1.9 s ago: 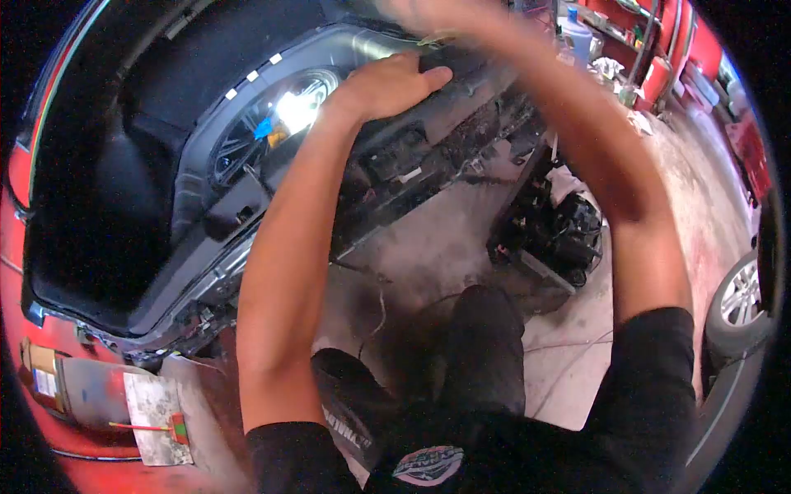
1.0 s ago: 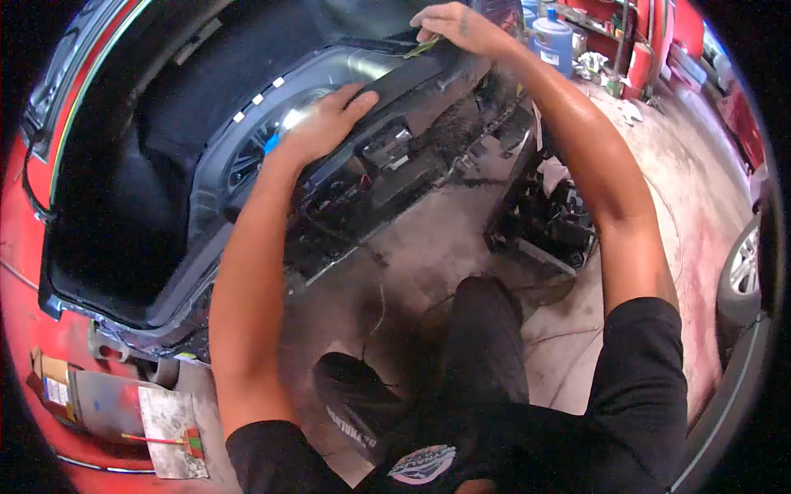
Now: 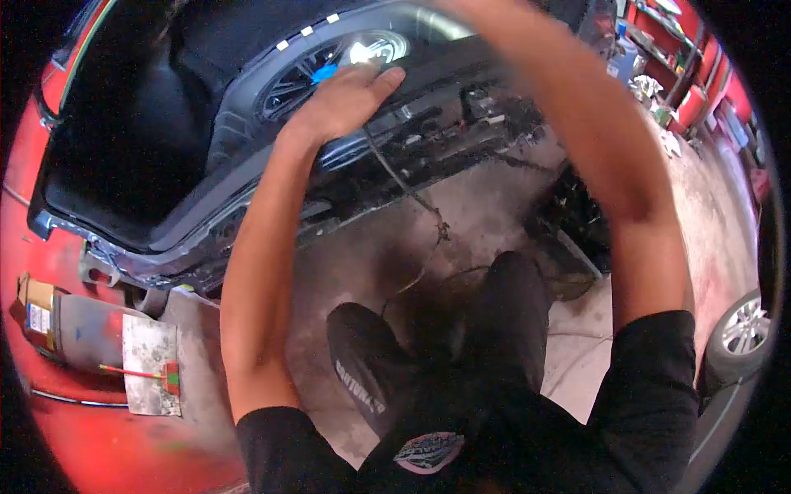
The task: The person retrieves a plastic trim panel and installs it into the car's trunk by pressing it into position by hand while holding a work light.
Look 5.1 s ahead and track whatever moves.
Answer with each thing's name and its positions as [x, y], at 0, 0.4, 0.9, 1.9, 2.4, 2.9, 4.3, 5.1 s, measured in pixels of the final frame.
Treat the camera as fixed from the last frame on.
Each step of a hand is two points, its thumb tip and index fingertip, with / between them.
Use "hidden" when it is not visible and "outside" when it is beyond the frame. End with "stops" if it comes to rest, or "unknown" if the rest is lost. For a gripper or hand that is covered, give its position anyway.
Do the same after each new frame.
long dark plastic trunk trim panel: [346, 111] [360, 106] [364, 99] [331, 110] [312, 123] [302, 131] [340, 101] [333, 101]
left hand: [397, 72]/[381, 72] [404, 72]/[388, 62] [398, 71]/[381, 67] [165, 97]/[172, 116] [251, 118]/[252, 123] [184, 167]/[189, 166] [272, 115]/[259, 127] [273, 114]/[263, 126]
right hand: outside [386, 39]/[380, 30] outside [452, 29]/[457, 24] [470, 30]/[455, 24] [471, 22]/[461, 20] [421, 20]/[455, 32] [420, 26]/[451, 31]

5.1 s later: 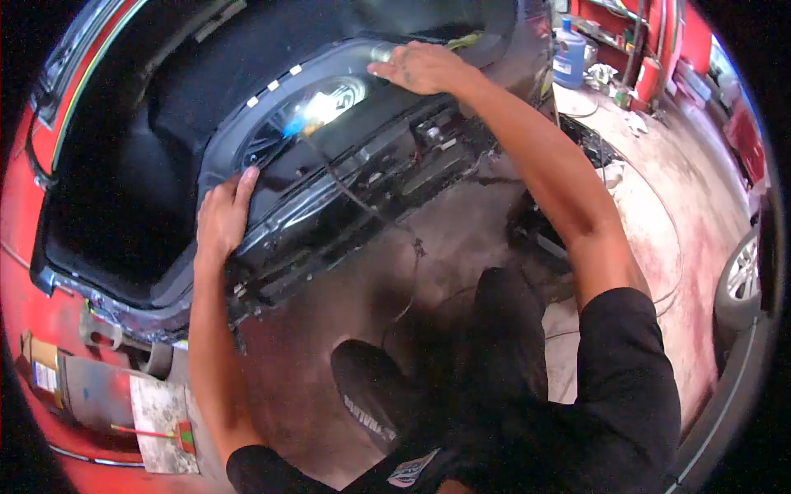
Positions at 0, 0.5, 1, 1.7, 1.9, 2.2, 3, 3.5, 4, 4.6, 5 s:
long dark plastic trunk trim panel: [303, 151] [305, 148] [308, 146] [325, 142] [328, 139] [316, 132] [377, 110] [336, 110] [320, 129] [315, 141] [289, 157]
left hand: [252, 168]/[245, 181] [253, 164]/[243, 180] [253, 161]/[240, 186] [271, 202]/[256, 169] [272, 201]/[257, 170] [261, 193]/[255, 170] [281, 181]/[274, 166] [292, 179]/[280, 165] [273, 178]/[274, 173] [286, 177]/[276, 169] [285, 177]/[275, 166]
right hand: [368, 70]/[398, 69] [369, 65]/[398, 67] [367, 68]/[399, 70] [490, 24]/[494, 23] [483, 28]/[483, 24] [488, 30]/[488, 29] [495, 19]/[484, 20] [492, 112]/[486, 95] [536, 56]/[531, 40] [484, 42]/[473, 21] [327, 106]/[322, 90]

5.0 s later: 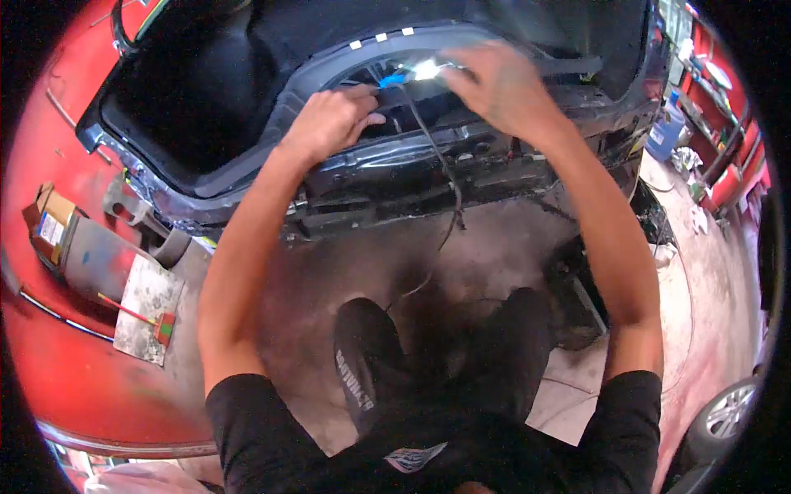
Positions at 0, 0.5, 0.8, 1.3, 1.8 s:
long dark plastic trunk trim panel: [389, 105] [368, 114] [350, 110] [346, 104] [340, 87]
left hand: [379, 121]/[372, 108] [361, 124]/[369, 112] [361, 114]/[365, 110] [360, 108]/[360, 104] [351, 98]/[351, 97]
right hand: [449, 73]/[448, 57] [380, 92]/[384, 95] [387, 71]/[385, 77] [383, 55]/[382, 58] [392, 38]/[387, 41]

